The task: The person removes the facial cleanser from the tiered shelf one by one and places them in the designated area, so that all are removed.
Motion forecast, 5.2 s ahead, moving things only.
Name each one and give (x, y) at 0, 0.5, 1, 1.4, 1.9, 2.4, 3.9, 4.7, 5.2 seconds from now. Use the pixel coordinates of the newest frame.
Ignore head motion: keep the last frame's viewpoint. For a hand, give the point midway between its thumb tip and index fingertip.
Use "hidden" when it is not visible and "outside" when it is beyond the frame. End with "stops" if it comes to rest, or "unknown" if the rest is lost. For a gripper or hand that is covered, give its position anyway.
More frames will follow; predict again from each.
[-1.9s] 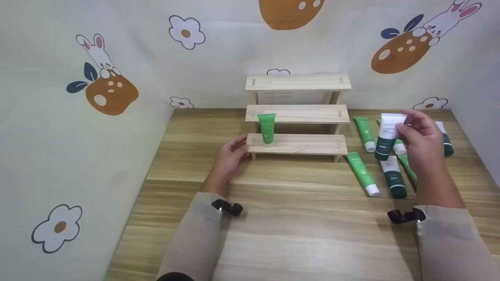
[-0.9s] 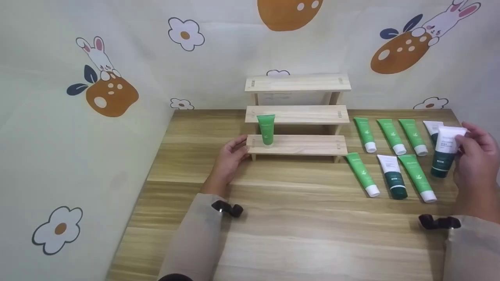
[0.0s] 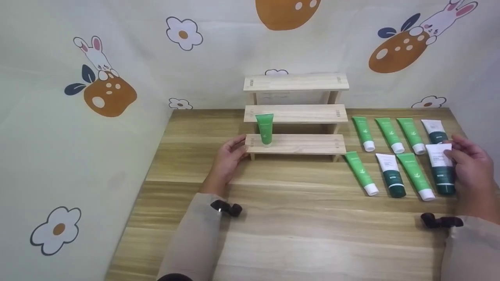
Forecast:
light green cleanser tube with white cap: (266, 128) (266, 128) (266, 128) (266, 128) (266, 128) (266, 128) (266, 128) (266, 129) (281, 130)
right hand: (444, 143) (441, 148) (439, 150) (444, 150) (453, 144) (411, 135) (290, 127) (266, 122) (283, 121)

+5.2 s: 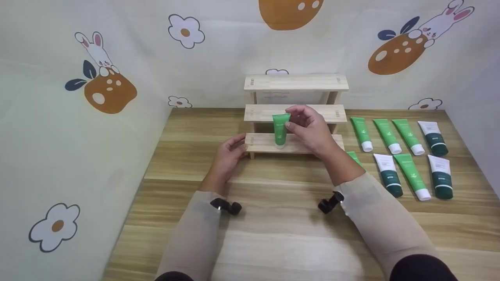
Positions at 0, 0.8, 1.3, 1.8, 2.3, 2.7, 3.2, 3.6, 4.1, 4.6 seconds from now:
light green cleanser tube with white cap: (280, 130) (320, 130) (355, 132) (390, 134) (436, 144) (461, 152) (464, 165) (466, 172) (463, 176) (463, 177)
right hand: (284, 120) (326, 120) (363, 120) (400, 119) (447, 121) (474, 129) (476, 143) (476, 151) (472, 154) (473, 157)

